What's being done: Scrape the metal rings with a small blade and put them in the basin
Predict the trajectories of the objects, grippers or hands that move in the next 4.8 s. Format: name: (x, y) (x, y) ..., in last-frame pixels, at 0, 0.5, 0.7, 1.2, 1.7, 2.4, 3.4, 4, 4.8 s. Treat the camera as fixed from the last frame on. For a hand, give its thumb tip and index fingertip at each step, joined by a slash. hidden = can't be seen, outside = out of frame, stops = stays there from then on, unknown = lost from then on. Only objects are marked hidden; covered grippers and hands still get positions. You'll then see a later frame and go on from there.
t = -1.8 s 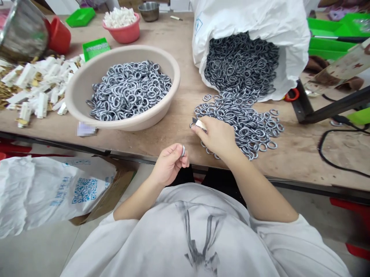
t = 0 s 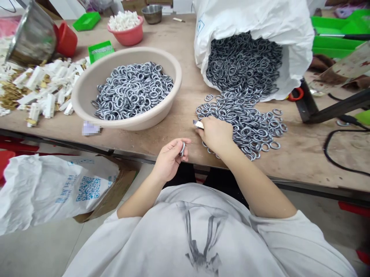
small blade with pale handle: (198, 124) (199, 134) (202, 138) (200, 136) (195, 153) (200, 151) (199, 145) (207, 146) (203, 135)
bunch of metal rings: (183, 150) (189, 151) (191, 151) (190, 153) (190, 150) (189, 147) (190, 158) (191, 153) (197, 168)
left hand: (184, 141)/(187, 145) (191, 137)/(194, 149) (193, 140)/(194, 152) (195, 143)/(190, 155) (193, 143)/(187, 155) (189, 140)/(188, 152) (195, 145)/(193, 156) (193, 147)/(190, 156) (199, 156)/(192, 166)
right hand: (198, 128)/(201, 127) (191, 135)/(193, 141) (192, 137)/(193, 143) (196, 140)/(194, 146) (192, 154)/(200, 162) (190, 151)/(196, 152) (188, 148)/(193, 147) (198, 147)/(205, 154) (201, 142)/(210, 154)

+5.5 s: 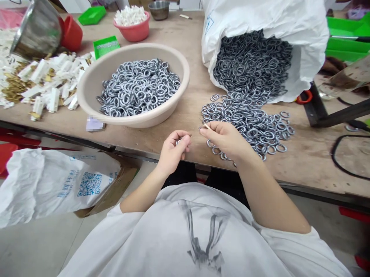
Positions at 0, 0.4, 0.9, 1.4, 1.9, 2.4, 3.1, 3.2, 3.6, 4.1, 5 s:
small blade with pale handle: (206, 125) (206, 141) (198, 151) (198, 151) (202, 126) (208, 143) (198, 149) (198, 150) (199, 152) (206, 132) (206, 143)
bunch of metal rings: (178, 142) (183, 145) (191, 150) (192, 151) (179, 151) (189, 155) (189, 158) (190, 158) (190, 160) (181, 151) (192, 162)
left hand: (189, 136)/(189, 138) (198, 138)/(193, 151) (196, 142)/(189, 153) (198, 147)/(190, 154) (184, 142)/(186, 139) (196, 138)/(193, 147) (194, 137)/(191, 150) (195, 137)/(192, 150) (197, 139)/(193, 150) (188, 137)/(188, 145) (199, 141)/(198, 151)
right hand: (197, 130)/(203, 138) (194, 143)/(198, 140) (195, 154)/(200, 160) (196, 151)/(200, 160) (204, 127)/(207, 128) (192, 149)/(199, 145) (193, 152)/(200, 157) (193, 153)/(201, 159) (192, 154)/(203, 162) (203, 134)/(208, 134) (197, 147)/(197, 142)

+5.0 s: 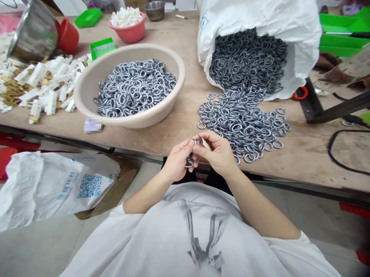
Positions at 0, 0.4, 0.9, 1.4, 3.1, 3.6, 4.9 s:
small blade with pale handle: (202, 142) (196, 150) (191, 143) (199, 125) hidden hidden hidden
bunch of metal rings: (189, 160) (187, 159) (181, 159) (178, 152) hidden hidden hidden
left hand: (196, 139)/(195, 149) (193, 138)/(191, 148) (192, 140)/(186, 152) (183, 139)/(186, 135) unknown
right hand: (193, 145)/(194, 140) (190, 152)/(200, 161) (190, 138)/(196, 149) (193, 130)/(196, 134) (230, 126)/(226, 141) (238, 133)/(233, 145) (210, 143)/(212, 152)

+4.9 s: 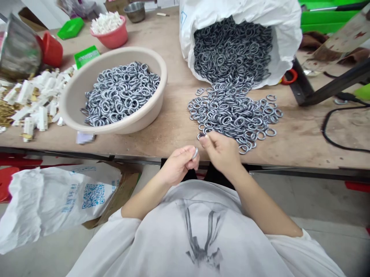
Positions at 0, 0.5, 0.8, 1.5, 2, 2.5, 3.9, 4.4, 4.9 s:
small blade with pale handle: hidden (202, 136) (201, 145) (194, 150) (206, 143) (202, 142) (224, 151) (231, 138) (216, 141)
bunch of metal rings: (195, 153) (175, 149) (186, 144) (188, 148) (178, 149) (197, 151) (183, 149) (190, 149) (198, 149)
left hand: (196, 146)/(192, 160) (177, 138)/(182, 140) (189, 140)/(189, 151) (192, 144)/(186, 157) (184, 142)/(186, 139) (200, 146)/(197, 153) (186, 140)/(189, 142) (198, 141)/(196, 146) (201, 143)/(196, 155)
right hand: (199, 139)/(205, 148) (198, 138)/(197, 139) (189, 145)/(191, 144) (191, 150)/(202, 159) (205, 146)/(209, 148) (195, 145)/(195, 145) (217, 152)/(223, 152) (218, 137)/(217, 145) (205, 145)/(206, 150)

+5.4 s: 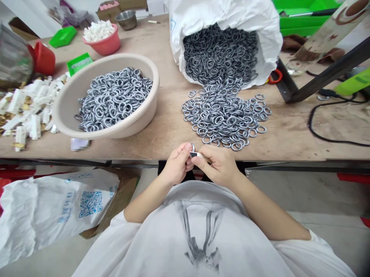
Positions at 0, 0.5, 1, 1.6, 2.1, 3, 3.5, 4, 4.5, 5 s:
small blade with pale handle: (197, 155) (205, 149) (205, 146) (197, 157) (224, 148) (209, 144) (201, 149) (202, 129) (204, 139) (201, 144)
bunch of metal rings: (191, 151) (179, 150) (189, 164) (190, 154) (175, 154) (189, 158) (192, 159) (173, 153) (191, 159) (187, 163)
left hand: (194, 144)/(189, 155) (181, 143)/(185, 143) (197, 150)/(197, 165) (191, 145)/(190, 157) (178, 142)/(174, 153) (194, 144)/(192, 156) (195, 150)/(192, 162) (178, 141)/(177, 147) (196, 146)/(194, 153) (194, 147)/(193, 153)
right hand: (192, 157)/(202, 165) (201, 151)/(206, 148) (194, 150)/(196, 153) (191, 159)/(205, 166) (216, 152)/(225, 152) (199, 147)/(201, 151) (198, 149)/(208, 160) (201, 131)/(203, 131) (193, 139)/(193, 147) (189, 146)/(190, 148)

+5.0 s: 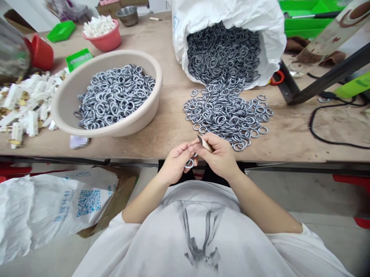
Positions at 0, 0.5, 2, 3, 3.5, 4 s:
small blade with pale handle: (205, 143) (196, 153) (205, 136) (204, 129) (203, 129) (198, 147)
bunch of metal rings: (190, 162) (186, 160) (188, 160) (184, 162) (177, 155) (186, 159)
silver metal ring: hidden hidden (198, 127) (198, 127) (191, 137) (190, 146)
left hand: (197, 147)/(196, 153) (192, 143)/(190, 153) (198, 145)/(195, 155) (194, 147)/(190, 159) (180, 135)/(185, 142) (195, 142)/(191, 149)
right hand: (192, 146)/(193, 148) (191, 157)/(202, 162) (195, 135)/(195, 143) (198, 131)/(204, 136) (192, 129)/(192, 137) (192, 148)/(196, 151)

